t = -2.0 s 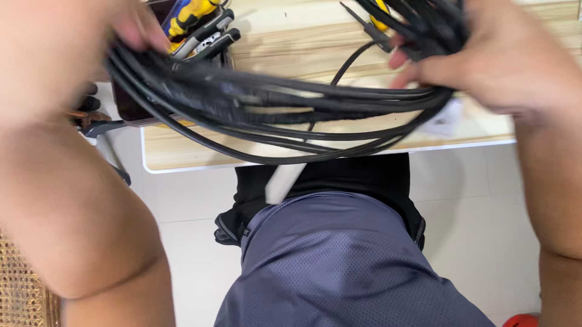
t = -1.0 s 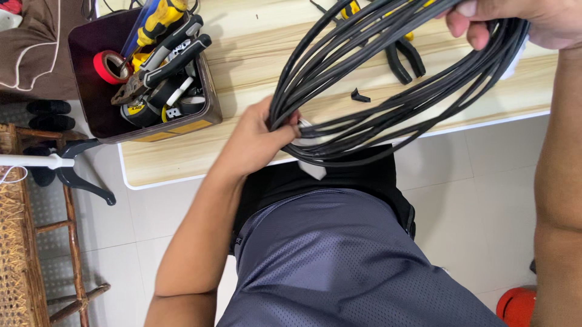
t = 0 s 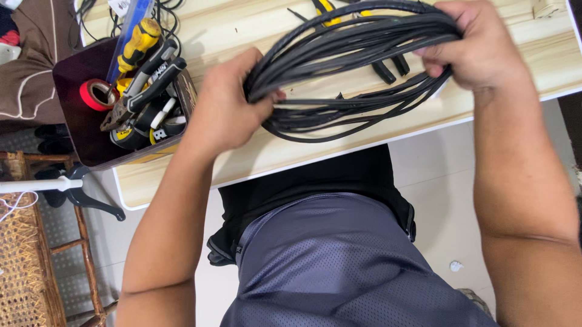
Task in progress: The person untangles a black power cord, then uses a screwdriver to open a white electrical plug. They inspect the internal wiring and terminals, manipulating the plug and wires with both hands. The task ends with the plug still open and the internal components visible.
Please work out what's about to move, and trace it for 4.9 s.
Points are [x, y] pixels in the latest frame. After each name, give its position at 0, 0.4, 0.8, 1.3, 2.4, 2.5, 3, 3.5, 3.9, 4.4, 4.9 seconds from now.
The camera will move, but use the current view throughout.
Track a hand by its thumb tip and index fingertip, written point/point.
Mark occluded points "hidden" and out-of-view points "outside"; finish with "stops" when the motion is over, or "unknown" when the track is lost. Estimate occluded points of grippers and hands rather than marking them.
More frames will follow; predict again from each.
coiled thick black extension cord: [350, 68] [349, 68] [332, 67] [317, 93] [325, 117] [329, 117] [314, 104] [306, 100] [290, 93] [302, 132] [298, 124]
left hand: [273, 94]/[271, 76] [256, 150]/[287, 82] [295, 117]/[315, 75] [300, 106]/[293, 105] [312, 132]/[303, 133] [310, 135]/[301, 135] [291, 108]/[298, 67] [294, 98]/[298, 66] [266, 77]/[260, 47] [296, 131]/[302, 105] [289, 120]/[297, 95]
right hand: [419, 48]/[415, 31] [410, 9]/[419, 20] [353, 4]/[359, 7] [320, 44]/[323, 30] unknown

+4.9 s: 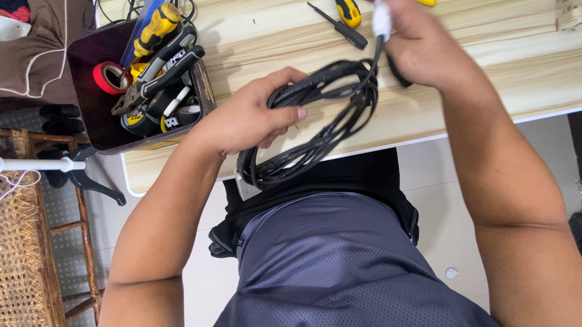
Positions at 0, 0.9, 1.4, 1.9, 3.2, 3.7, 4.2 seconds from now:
coiled thick black extension cord: [311, 120] [330, 71] [339, 83] [390, 105] [540, 56] [534, 54] outside
left hand: [304, 115]/[313, 90] outside/[300, 18] [339, 9]/[329, 25] [397, 119]/[401, 34] unknown
right hand: [382, 40]/[362, 20] [387, 124]/[399, 115] [417, 98]/[477, 58] [381, 106]/[386, 79] outside outside/[580, 49] outside

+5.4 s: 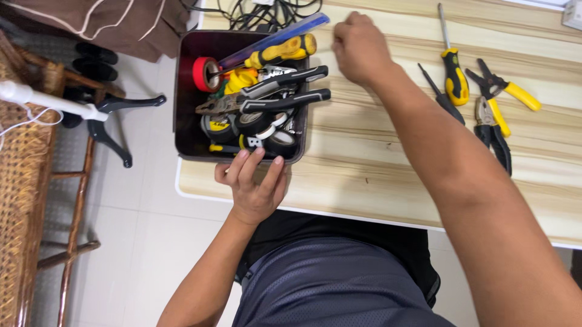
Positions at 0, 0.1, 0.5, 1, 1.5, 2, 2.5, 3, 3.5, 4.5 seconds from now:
white socket with thin black cord: [266, 14] [266, 14] [276, 13] [358, 66] [366, 95] [353, 91] [377, 109] [407, 163] [407, 166] [399, 161]
left hand: [283, 164]/[284, 160] [276, 163]/[277, 160] [276, 163]/[277, 162] [277, 159]/[277, 156] [282, 155]/[281, 152] [280, 158]/[278, 155] [281, 161]/[280, 158] [391, 181]/[401, 152] [392, 176]/[403, 152] [389, 162]/[376, 162]
right hand: [335, 44]/[332, 34] [323, 40]/[321, 23] [305, 49]/[298, 39] [390, 115]/[394, 111] [398, 177]/[404, 172] [365, 87]/[377, 82] [455, 88]/[455, 86] [411, 166]/[417, 147] [412, 181]/[421, 155] [431, 154]/[412, 172]

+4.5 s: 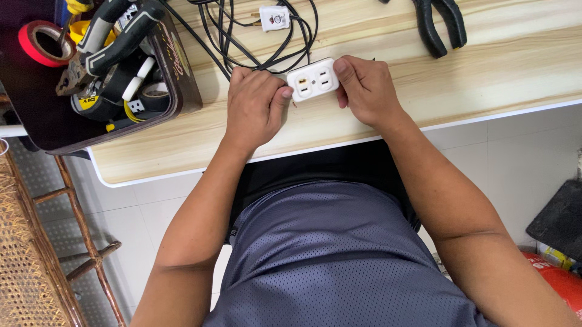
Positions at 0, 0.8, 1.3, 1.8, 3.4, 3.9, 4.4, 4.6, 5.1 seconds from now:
yellow and black screwdriver: outside outside outside outside hidden [361, 26] [351, 27] [340, 36] [332, 23]
left hand: [293, 87]/[283, 91] [305, 92]/[292, 63] [307, 99]/[294, 64] [305, 96]/[292, 62] [305, 99]/[292, 67] stops
right hand: [337, 58]/[335, 87] [399, 44]/[406, 52] outside [369, 7]/outside unknown

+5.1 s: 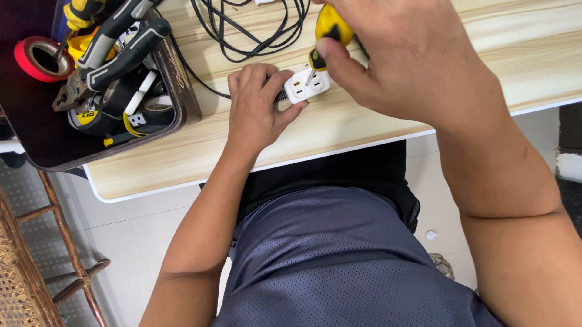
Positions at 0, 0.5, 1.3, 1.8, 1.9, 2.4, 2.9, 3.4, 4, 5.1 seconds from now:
yellow and black screwdriver: [329, 35] [319, 44] [321, 36] [323, 27] [326, 30] [319, 27] [340, 38] [326, 30] [329, 24] [317, 26]
right hand: [336, 49]/[331, 14] [297, 65]/[324, 25] [312, 50]/[297, 1] [336, 37]/[336, 10] [343, 41]/[329, 16] [309, 47]/outside [305, 54]/[333, 6] [311, 71]/outside [331, 47]/[347, 0] [303, 49]/[315, 4]

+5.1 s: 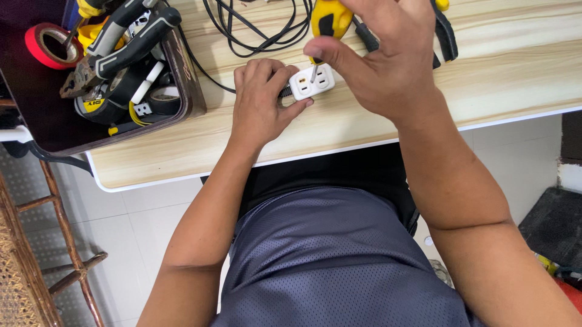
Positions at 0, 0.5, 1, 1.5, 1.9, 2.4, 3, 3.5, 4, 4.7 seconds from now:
yellow and black screwdriver: [328, 25] [332, 25] [333, 21] [352, 14] [370, 20] [353, 31] [333, 36] [355, 14] [367, 11] [383, 7]
right hand: [315, 47]/[329, 2] [325, 39]/[344, 10] [327, 44]/outside [363, 21]/outside [369, 39]/outside [347, 47]/[373, 5] [334, 52]/[343, 19] [384, 25]/outside outside [374, 46]/[384, 40]

